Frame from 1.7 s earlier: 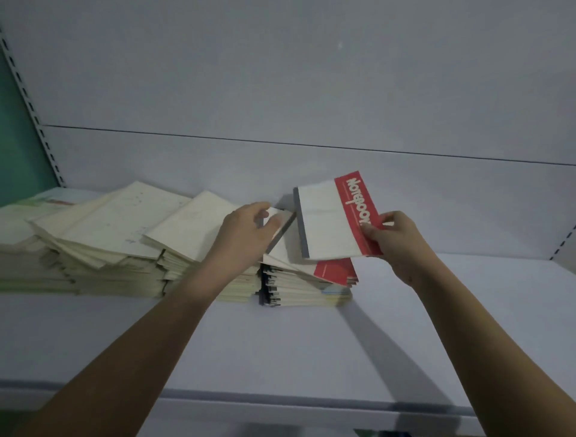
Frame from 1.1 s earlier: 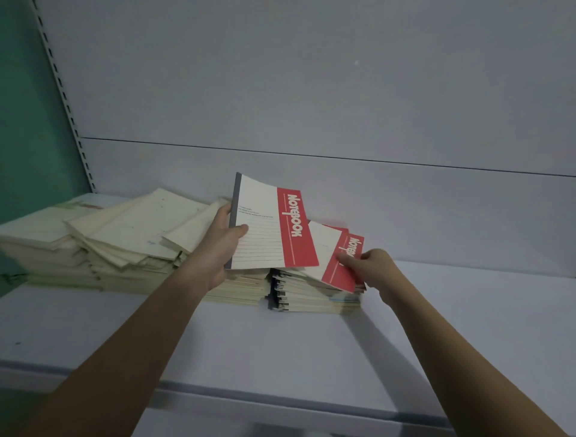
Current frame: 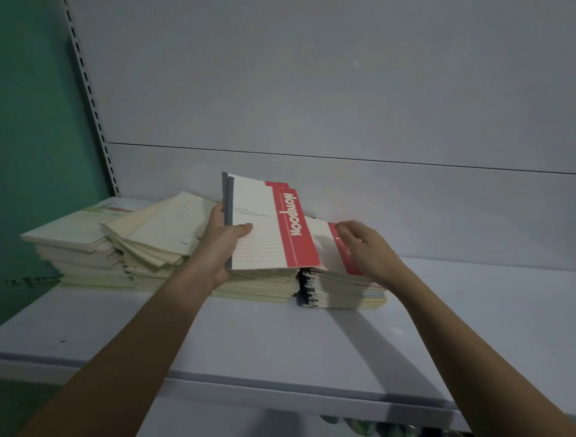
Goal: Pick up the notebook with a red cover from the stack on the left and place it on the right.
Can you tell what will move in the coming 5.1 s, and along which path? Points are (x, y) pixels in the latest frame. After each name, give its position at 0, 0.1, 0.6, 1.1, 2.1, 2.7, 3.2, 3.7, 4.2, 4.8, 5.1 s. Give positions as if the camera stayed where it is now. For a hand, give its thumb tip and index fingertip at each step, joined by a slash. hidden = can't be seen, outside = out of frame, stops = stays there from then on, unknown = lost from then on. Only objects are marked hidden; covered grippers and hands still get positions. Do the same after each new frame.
bunch of red-and-white notebooks: (268, 223) (258, 220) (277, 236) (365, 250) outside outside outside outside stops
bunch of red-and-white notebooks: hidden hidden hidden hidden (335, 245) (335, 245) (335, 245) (335, 245) (335, 245) (335, 245) (334, 234)
left hand: (251, 226)/(236, 201) (240, 223)/(224, 197) (245, 224)/(239, 211) (359, 261)/(340, 238) outside outside outside outside/(559, 288) (420, 321)/(380, 296) (312, 245)/(301, 235) (296, 216)/(299, 228)
right hand: (339, 225)/(333, 227) (321, 264)/(326, 261) (328, 235)/(316, 215) (435, 282)/(431, 265) outside outside outside outside (464, 319)/(433, 294) (325, 278)/(331, 260) (349, 235)/(334, 226)

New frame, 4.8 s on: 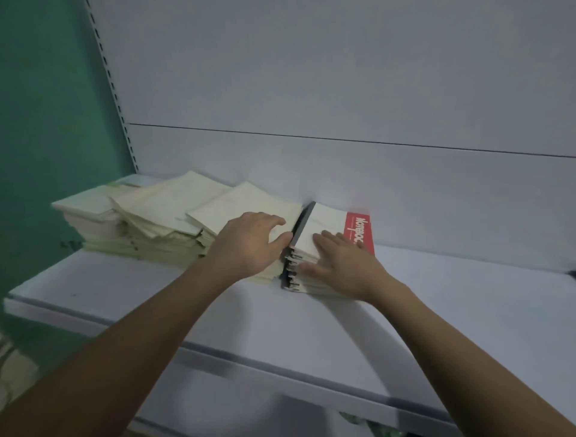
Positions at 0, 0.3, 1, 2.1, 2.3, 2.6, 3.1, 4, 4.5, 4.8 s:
bunch of red-and-white notebooks: (333, 231) (327, 219) (266, 216) (263, 234) (266, 234) (269, 245) (345, 292) outside outside outside
left hand: (289, 229)/(284, 218) (274, 198)/(280, 211) (234, 211)/(241, 191) (222, 224)/(224, 204) (221, 219)/(221, 203) (230, 232)/(233, 220) (301, 295)/(301, 272) outside outside outside
right hand: (301, 263)/(316, 246) (324, 220)/(316, 210) (293, 263)/(315, 232) (296, 252)/(304, 246) (287, 218)/(286, 212) (170, 293)/(190, 255) (356, 328)/(370, 308) outside outside outside

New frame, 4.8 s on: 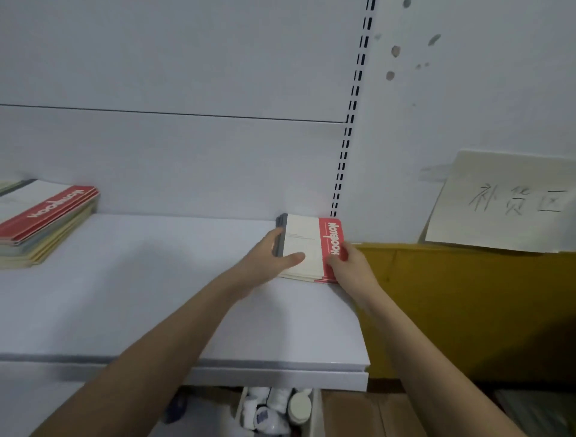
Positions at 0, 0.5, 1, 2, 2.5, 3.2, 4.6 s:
bunch of red-and-white notebooks: (36, 207) (36, 207) (36, 207) (36, 207) outside outside outside
left hand: (301, 260)/(292, 234) (258, 257)/(250, 230) outside outside outside outside outside
right hand: (328, 255)/(326, 245) (311, 219)/(306, 204) (16, 235)/(49, 230) outside outside outside outside

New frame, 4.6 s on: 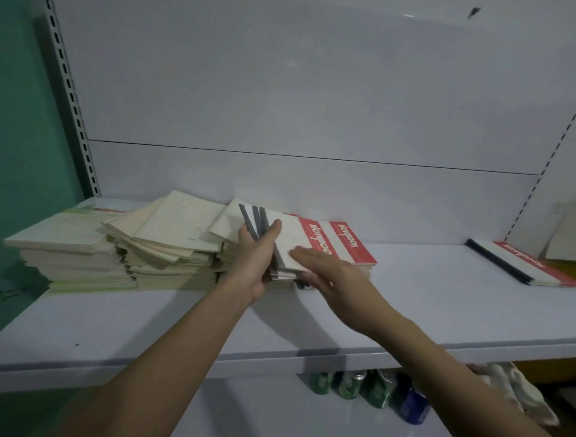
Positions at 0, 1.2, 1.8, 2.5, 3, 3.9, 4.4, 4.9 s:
bunch of red-and-white notebooks: (290, 241) (532, 295) (513, 262) (505, 255) stops
bunch of red-and-white notebooks: (340, 241) (340, 241) (340, 241) (340, 241) (340, 241) (340, 241) (318, 215) (276, 221)
left hand: (281, 225)/(267, 222) (570, 312)/(550, 284) (558, 280)/(529, 252) (537, 281)/(500, 271) (447, 306)/(405, 299) (326, 244)/(310, 231) (306, 195)/(317, 224) (273, 220)/(270, 203)
right hand: (304, 270)/(291, 248) outside (559, 263)/(547, 261) (554, 256)/(532, 243) (474, 287)/(456, 288) (330, 269)/(325, 240) (336, 221)/(321, 224) (324, 265)/(327, 240)

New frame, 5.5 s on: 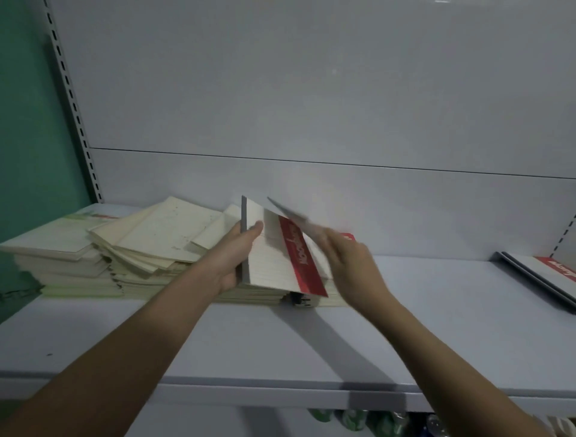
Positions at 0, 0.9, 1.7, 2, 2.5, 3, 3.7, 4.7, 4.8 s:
bunch of red-and-white notebooks: (280, 250) (257, 260) (451, 332) outside outside (558, 283) stops
left hand: (266, 224)/(270, 222) (236, 251)/(237, 233) (460, 341)/(432, 311) outside outside (570, 292)/(562, 271) outside/(543, 272) (372, 335)/(339, 318) (360, 317)/(334, 304)
right hand: (316, 236)/(303, 228) (350, 237)/(340, 255) (533, 381)/(517, 349) outside outside outside outside (416, 325)/(409, 330) (406, 302)/(398, 306)

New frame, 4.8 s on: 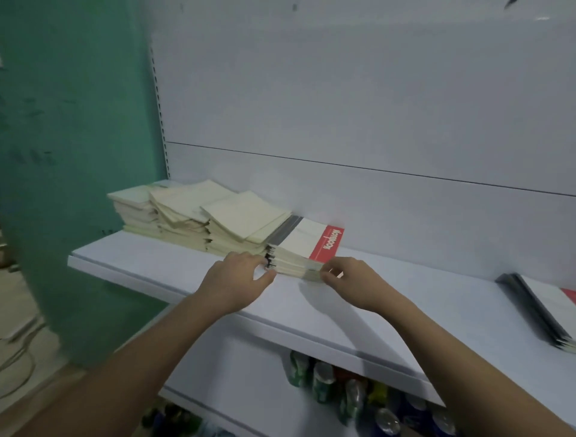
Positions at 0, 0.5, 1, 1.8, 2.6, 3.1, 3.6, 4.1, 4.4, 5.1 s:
bunch of red-and-white notebooks: (305, 238) (305, 238) (294, 216) (262, 216) (258, 232) (289, 251) (412, 311) outside outside outside
left hand: (273, 268)/(268, 260) (269, 231)/(265, 224) (271, 190)/(279, 216) (240, 214)/(248, 199) (245, 231)/(250, 214) (256, 246)/(263, 230) (374, 309)/(375, 283) (556, 352)/(560, 330) (567, 319)/outside outside/(569, 304)
right hand: (322, 271)/(323, 276) (276, 256)/(290, 233) (281, 204)/(273, 200) (278, 257)/(293, 241) (239, 247)/(241, 237) (291, 256)/(309, 248) (442, 337)/(451, 317) outside outside outside

